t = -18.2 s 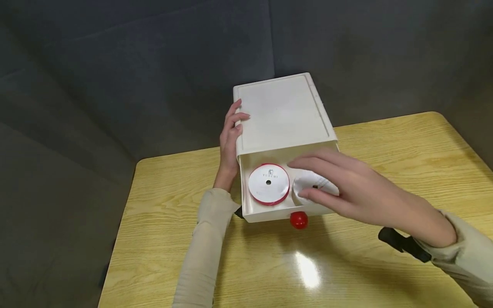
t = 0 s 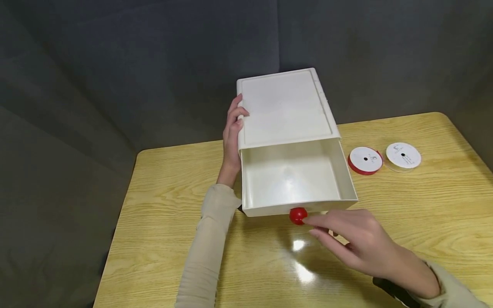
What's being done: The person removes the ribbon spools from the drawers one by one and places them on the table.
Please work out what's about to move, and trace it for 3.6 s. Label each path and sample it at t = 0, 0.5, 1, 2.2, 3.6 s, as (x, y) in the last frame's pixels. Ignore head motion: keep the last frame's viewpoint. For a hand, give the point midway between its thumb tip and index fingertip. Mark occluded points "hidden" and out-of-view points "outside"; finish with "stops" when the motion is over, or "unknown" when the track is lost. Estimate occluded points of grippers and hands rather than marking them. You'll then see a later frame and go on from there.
white top drawer with red knob: (299, 208) (299, 208) (297, 199) (289, 154) (289, 153)
right hand: (307, 225) (291, 219) (292, 209) (283, 162) (289, 176)

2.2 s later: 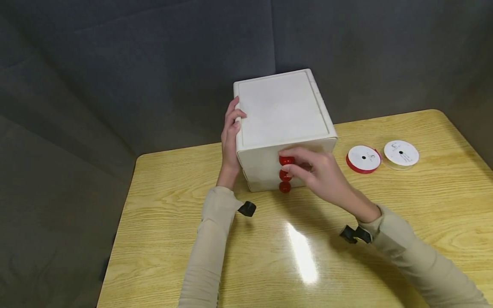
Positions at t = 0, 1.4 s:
right hand: (281, 163) (287, 177)

